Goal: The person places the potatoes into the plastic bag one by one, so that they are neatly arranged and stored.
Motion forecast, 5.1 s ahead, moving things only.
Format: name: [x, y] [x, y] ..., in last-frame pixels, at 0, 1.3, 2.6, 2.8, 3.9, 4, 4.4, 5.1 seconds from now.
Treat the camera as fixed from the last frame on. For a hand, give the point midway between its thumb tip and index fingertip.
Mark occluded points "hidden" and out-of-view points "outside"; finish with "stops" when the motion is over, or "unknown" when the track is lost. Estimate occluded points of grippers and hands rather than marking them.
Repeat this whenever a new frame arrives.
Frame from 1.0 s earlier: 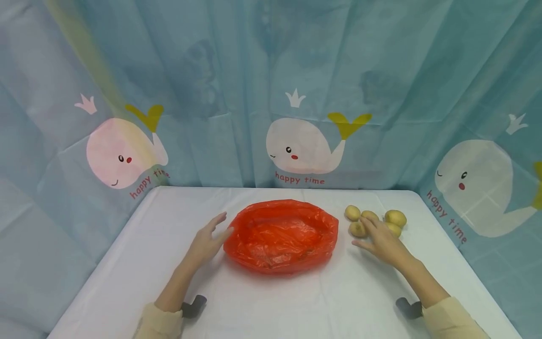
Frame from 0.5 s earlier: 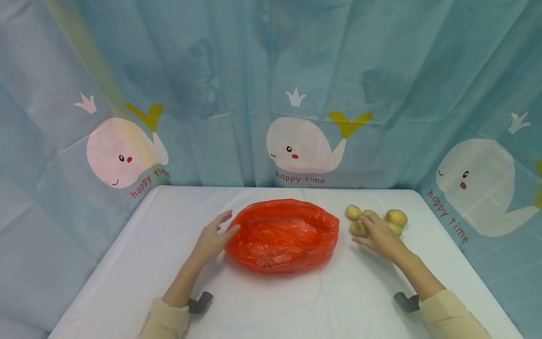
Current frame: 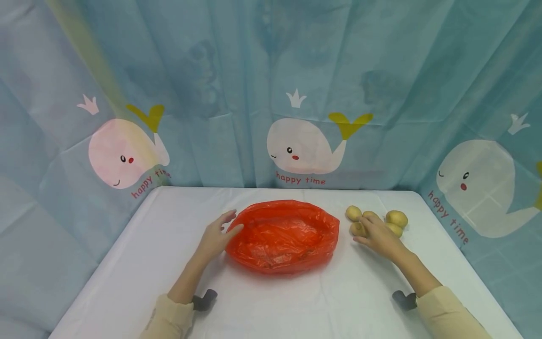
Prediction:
small yellow potato: [358, 230] [357, 229] [357, 228] [357, 228] [359, 224] [359, 223] [360, 221] [354, 212]
right hand: [353, 231] [353, 231] [353, 229] [353, 229] [354, 225] [355, 224] [355, 221] [347, 215]

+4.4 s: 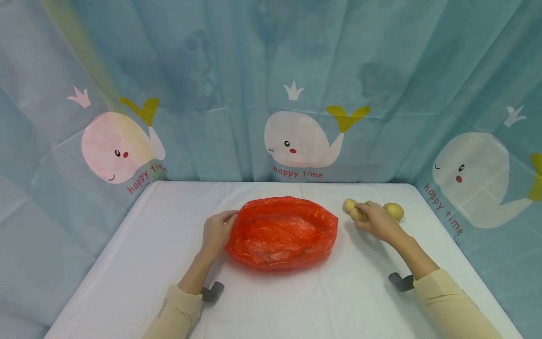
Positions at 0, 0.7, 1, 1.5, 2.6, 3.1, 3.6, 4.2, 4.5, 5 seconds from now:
small yellow potato: [357, 215] [352, 206] [345, 201] [329, 199] [303, 197] [287, 201] [272, 211] [262, 223] [260, 226] [260, 228]
right hand: [352, 215] [345, 209] [338, 205] [323, 203] [295, 201] [280, 205] [265, 216] [253, 231] [251, 232] [249, 234]

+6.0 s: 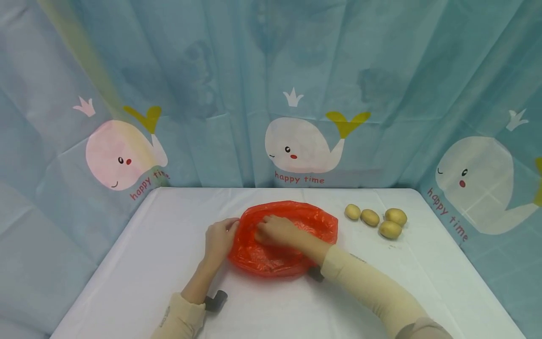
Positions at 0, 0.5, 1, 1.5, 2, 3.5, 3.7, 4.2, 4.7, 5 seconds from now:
right hand: [250, 240] [264, 231] [284, 220] [295, 213] [307, 206] [331, 200] [333, 199] [338, 201] [342, 203] [344, 205]

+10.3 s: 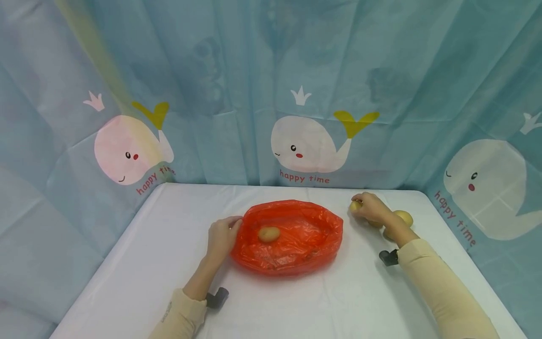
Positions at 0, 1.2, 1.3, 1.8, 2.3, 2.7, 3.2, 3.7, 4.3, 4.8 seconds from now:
small yellow potato: [356, 207] [356, 206] [356, 205] [352, 203] [346, 201] [341, 201] [334, 201] [326, 202] [318, 206] [311, 209]
right hand: [349, 207] [348, 207] [348, 206] [343, 203] [337, 202] [332, 202] [326, 202] [318, 204] [309, 207] [302, 210]

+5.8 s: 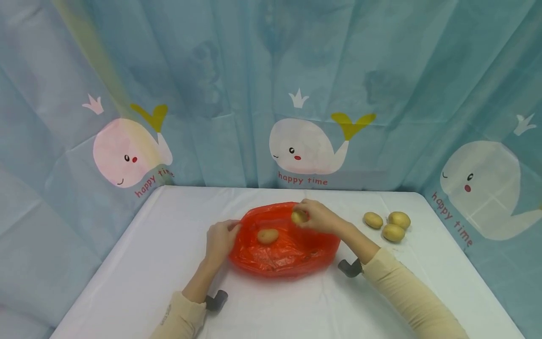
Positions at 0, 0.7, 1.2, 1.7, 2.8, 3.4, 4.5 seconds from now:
small yellow potato: [299, 218] [293, 227] [292, 230] stops
right hand: [290, 220] [283, 230] [282, 232] [280, 234] [283, 233] [295, 228] [316, 216]

